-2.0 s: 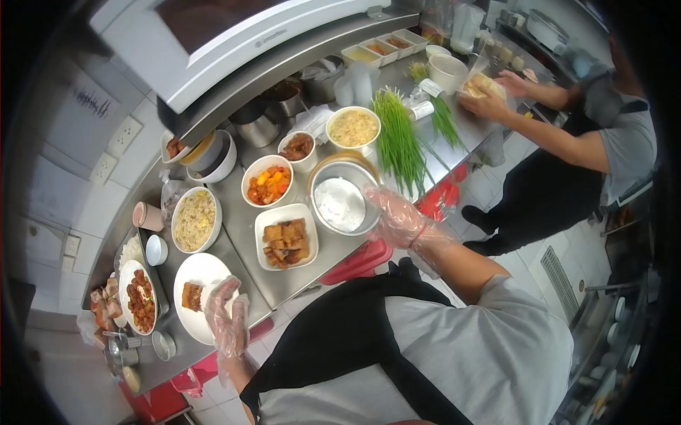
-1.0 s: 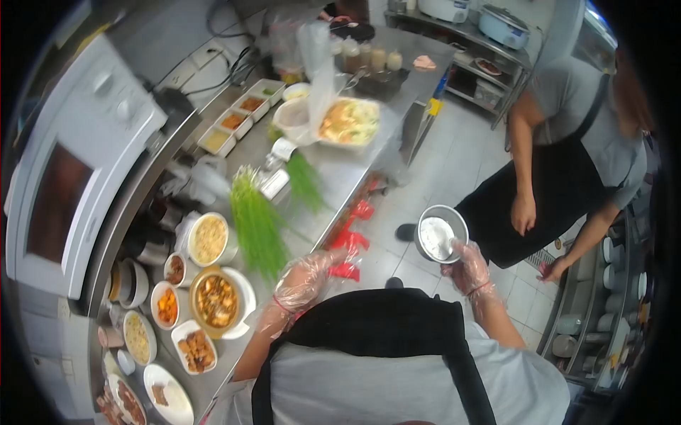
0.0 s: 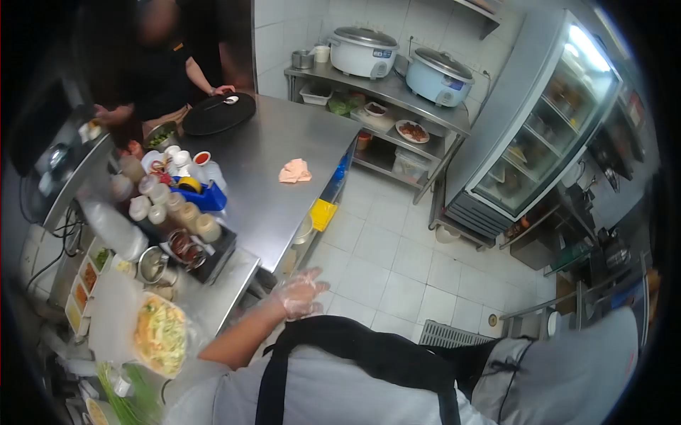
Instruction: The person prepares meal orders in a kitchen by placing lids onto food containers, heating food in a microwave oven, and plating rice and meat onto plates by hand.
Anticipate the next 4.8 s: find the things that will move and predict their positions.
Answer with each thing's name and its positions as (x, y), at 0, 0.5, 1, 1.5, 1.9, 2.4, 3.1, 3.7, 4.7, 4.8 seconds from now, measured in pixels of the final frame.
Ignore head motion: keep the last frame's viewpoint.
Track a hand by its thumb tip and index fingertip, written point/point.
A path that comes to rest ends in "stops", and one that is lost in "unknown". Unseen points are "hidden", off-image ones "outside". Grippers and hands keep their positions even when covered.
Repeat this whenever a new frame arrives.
small steel bowl: (381, 264) (384, 176) (383, 130) (306, 55) hidden hidden hidden hidden hidden hidden
left hand: (321, 306)/(328, 284) (366, 198)/(365, 187) (332, 129)/(330, 122) (336, 116)/(329, 110) (361, 152)/(354, 159) (465, 267)/(467, 272) (427, 362)/(428, 367) outside unknown
right hand: (428, 351)/(423, 352) (454, 274)/(450, 275) (391, 117)/(388, 121) (324, 38)/(318, 47) (323, 90)/(321, 101) (363, 215)/(356, 222) (311, 344)/(304, 355) outside unknown

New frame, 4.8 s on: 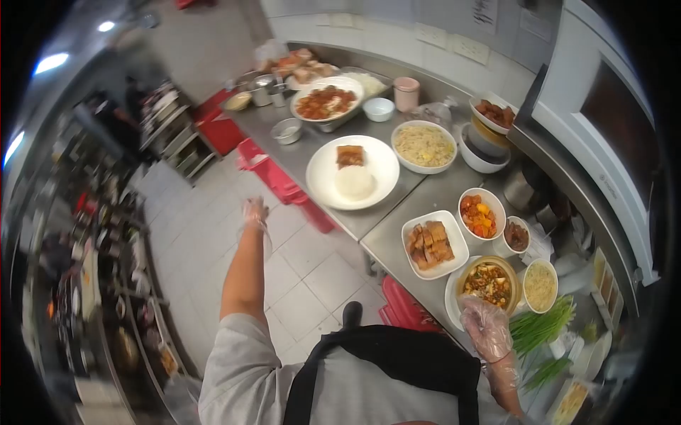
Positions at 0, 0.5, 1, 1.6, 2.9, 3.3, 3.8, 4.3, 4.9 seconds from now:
small steel bowl: (286, 131) (284, 129) (360, 134) outside hidden hidden hidden hidden hidden
left hand: (258, 193)/(255, 195) (300, 114)/(293, 114) (351, 149)/(347, 124) outside unknown
right hand: (468, 319)/(467, 302) (439, 342)/(445, 333) outside outside unknown

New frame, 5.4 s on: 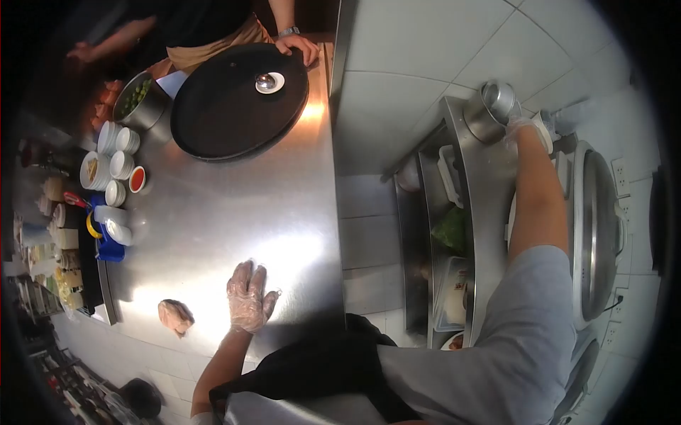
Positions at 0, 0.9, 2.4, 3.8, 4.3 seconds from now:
left hand: (273, 293)/(261, 270) (275, 292)/(261, 271) (273, 292)/(259, 269) (276, 298)/(254, 272) (216, 379)/(205, 364)
right hand: (511, 126)/(514, 125) (564, 116)/(564, 109) (538, 106)/(540, 97) (492, 66)/(479, 37) (262, 375)/(246, 348)

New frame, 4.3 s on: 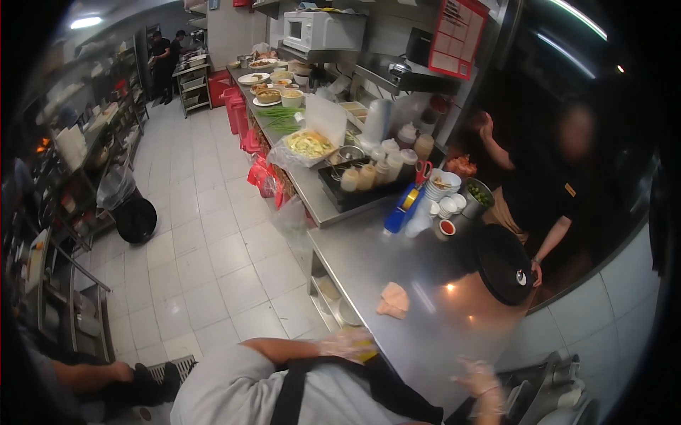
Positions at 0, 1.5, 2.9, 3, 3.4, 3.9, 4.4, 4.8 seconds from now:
left hand: (362, 358)/(374, 343) (166, 216)/(167, 216) (249, 94)/(251, 96) (251, 94)/(253, 97) (254, 95)/(256, 98) (256, 98)/(259, 99) (260, 100)/(262, 101) (242, 92)/(244, 94)
right hand: (453, 381)/(462, 362) (249, 166)/(250, 161) (276, 94)/(278, 95) (283, 93)/(284, 94) (298, 98)/(299, 100) (279, 94)/(282, 97) (282, 92)/(283, 95) (274, 92)/(274, 94)

